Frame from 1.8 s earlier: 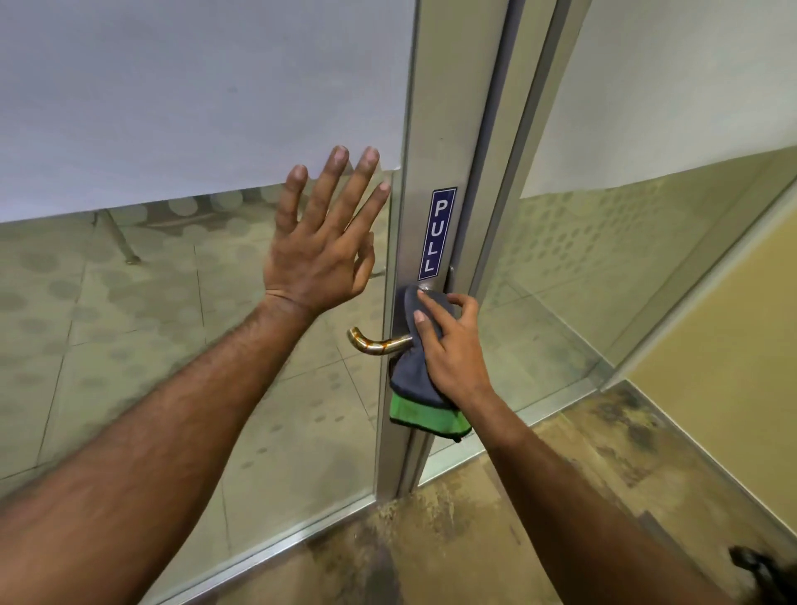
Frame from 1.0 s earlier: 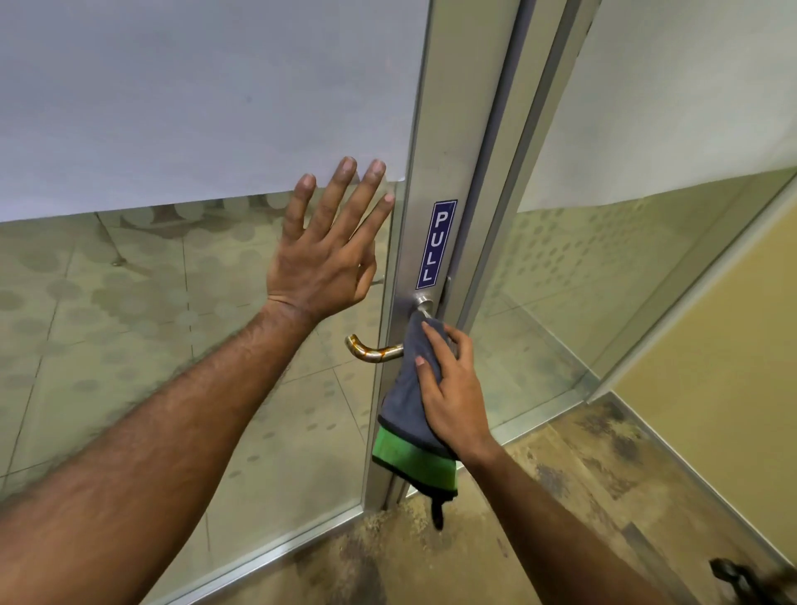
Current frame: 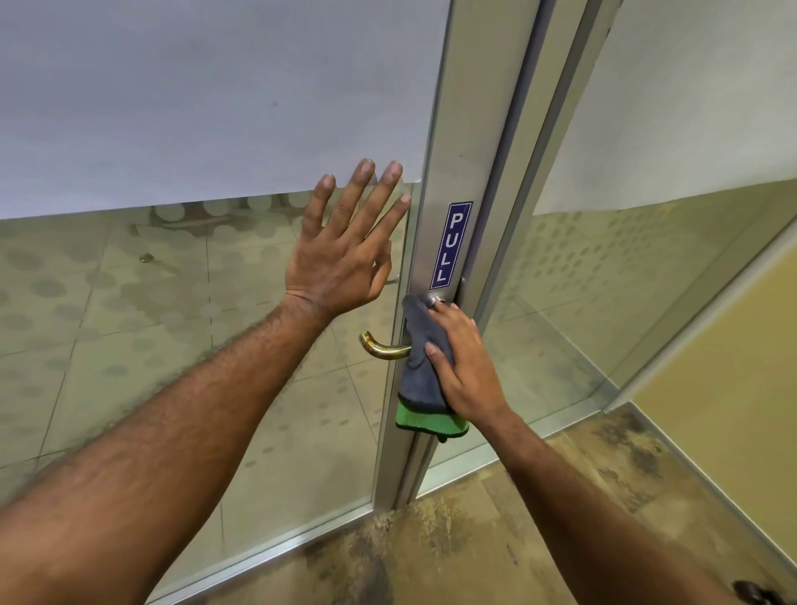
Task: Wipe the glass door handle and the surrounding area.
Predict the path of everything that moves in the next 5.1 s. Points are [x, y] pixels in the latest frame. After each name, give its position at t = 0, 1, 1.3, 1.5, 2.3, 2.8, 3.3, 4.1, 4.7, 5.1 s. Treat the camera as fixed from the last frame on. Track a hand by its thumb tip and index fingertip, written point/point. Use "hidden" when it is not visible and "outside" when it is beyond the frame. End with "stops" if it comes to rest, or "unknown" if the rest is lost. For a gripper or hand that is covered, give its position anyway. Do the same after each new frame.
gray and green rag: [425, 377] [434, 366] [400, 369] [386, 376] [408, 362] [441, 353] [433, 350] [410, 377] [376, 376] [338, 412]
right hand: [427, 342]/[431, 309] [346, 362]/[364, 328] [382, 369]/[379, 330] [356, 338]/[388, 336] [393, 361]/[404, 332] [368, 371]/[368, 330] [361, 363]/[351, 350] [424, 349]/[438, 312] [446, 328]/[407, 325] [401, 346]/[355, 355]

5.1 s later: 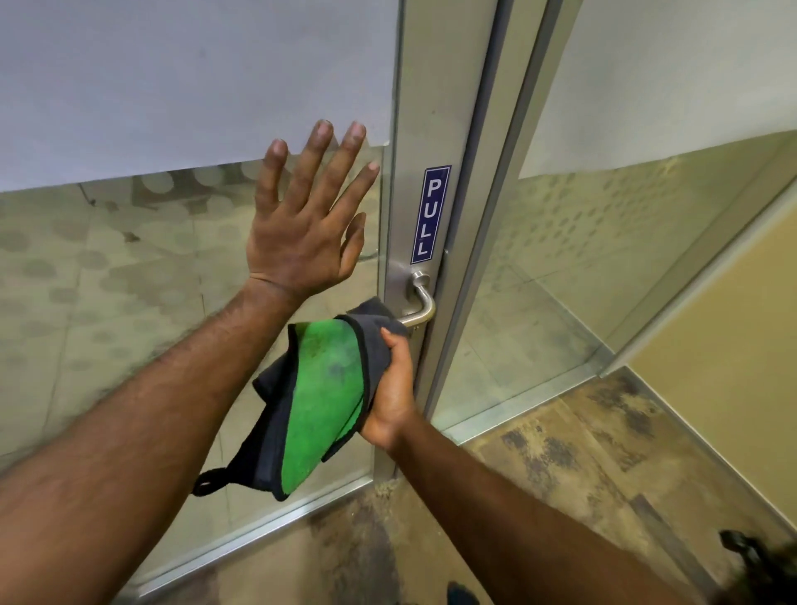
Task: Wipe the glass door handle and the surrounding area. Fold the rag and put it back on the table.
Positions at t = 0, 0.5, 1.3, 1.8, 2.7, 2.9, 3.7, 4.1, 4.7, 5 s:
gray and green rag: [319, 397] [387, 434] [425, 374] [413, 345] [456, 459] [479, 455] [600, 453] [650, 465] [770, 527] [737, 491]
left hand: [354, 204]/[367, 143] [362, 209]/[371, 148] [359, 209]/[370, 151] [363, 213]/[373, 155] [368, 311]/[370, 264] [407, 367]/[415, 339] [587, 399]/[582, 391] [637, 393]/[604, 354] [752, 477]/[746, 446] outside
right hand: [383, 326]/[335, 336] [399, 372]/[396, 365] [340, 322]/[357, 318] [339, 379]/[339, 362] [481, 413]/[472, 386] [520, 413]/[516, 376] [657, 437]/[636, 401] [721, 431]/[715, 414] outside/[796, 422] outside/[738, 474]

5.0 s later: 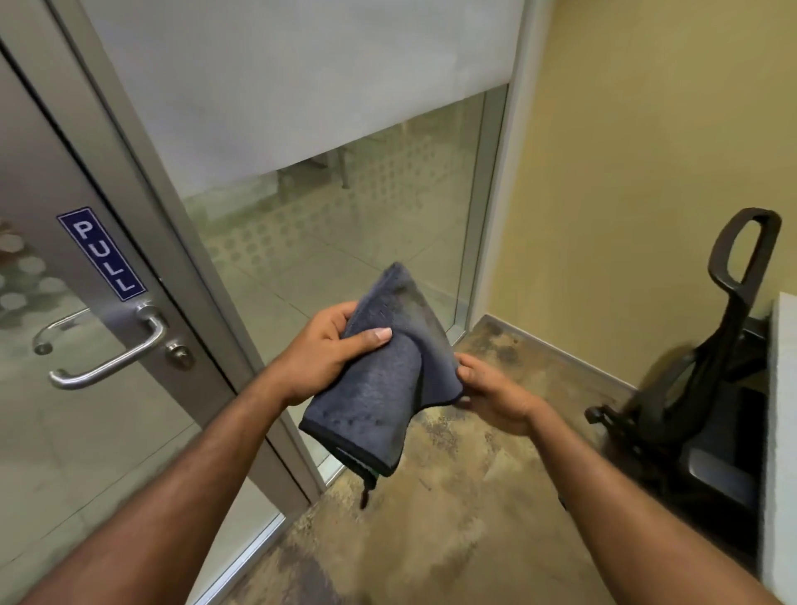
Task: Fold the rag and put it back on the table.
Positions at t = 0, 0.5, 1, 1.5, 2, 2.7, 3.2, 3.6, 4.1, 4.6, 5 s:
gray and green rag: [384, 374] [387, 373] [449, 384] [526, 416] [617, 521] hidden hidden outside outside outside outside
left hand: [393, 332]/[396, 327] [357, 329]/[360, 327] [394, 386]/[383, 346] [438, 404]/[424, 380] [489, 423]/[495, 415] outside outside outside outside outside outside
right hand: [449, 367]/[431, 362] [430, 378]/[415, 368] [465, 415]/[472, 353] [524, 423]/[531, 401] [614, 482]/[616, 458] outside outside outside outside outside outside

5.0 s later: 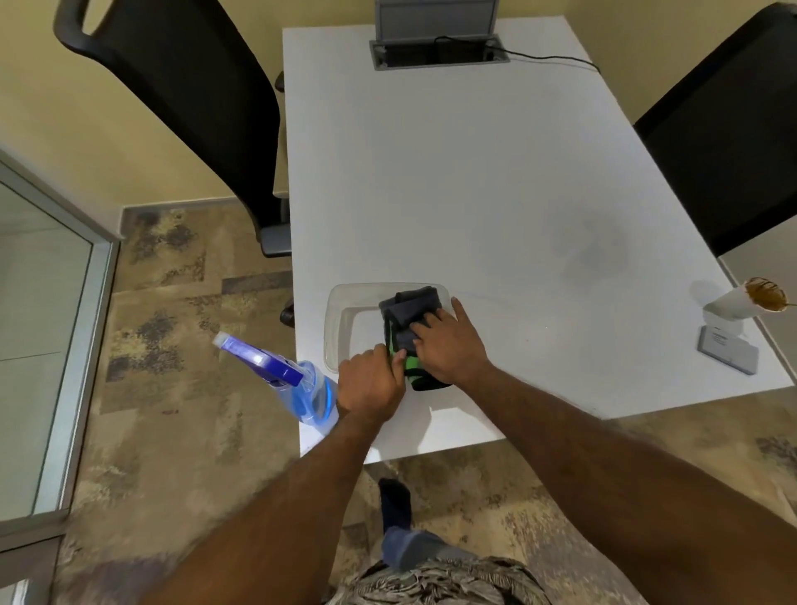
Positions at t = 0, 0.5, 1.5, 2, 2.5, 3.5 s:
gray and green rag: [408, 331] [389, 333] [318, 415] stops
blue spray bottle: [303, 389] [303, 389] [293, 392] [287, 403] [324, 331] [346, 331]
left hand: [398, 348]/[385, 364] [407, 362]/[388, 364] [261, 393]/[264, 381] [268, 393]/[282, 381] [283, 354]/[284, 353] [325, 364]/[315, 355]
right hand: [412, 344]/[414, 329] [407, 340]/[408, 322] [286, 424]/[294, 361] [267, 406]/[293, 358] [310, 312]/[340, 271] [339, 321]/[358, 307]

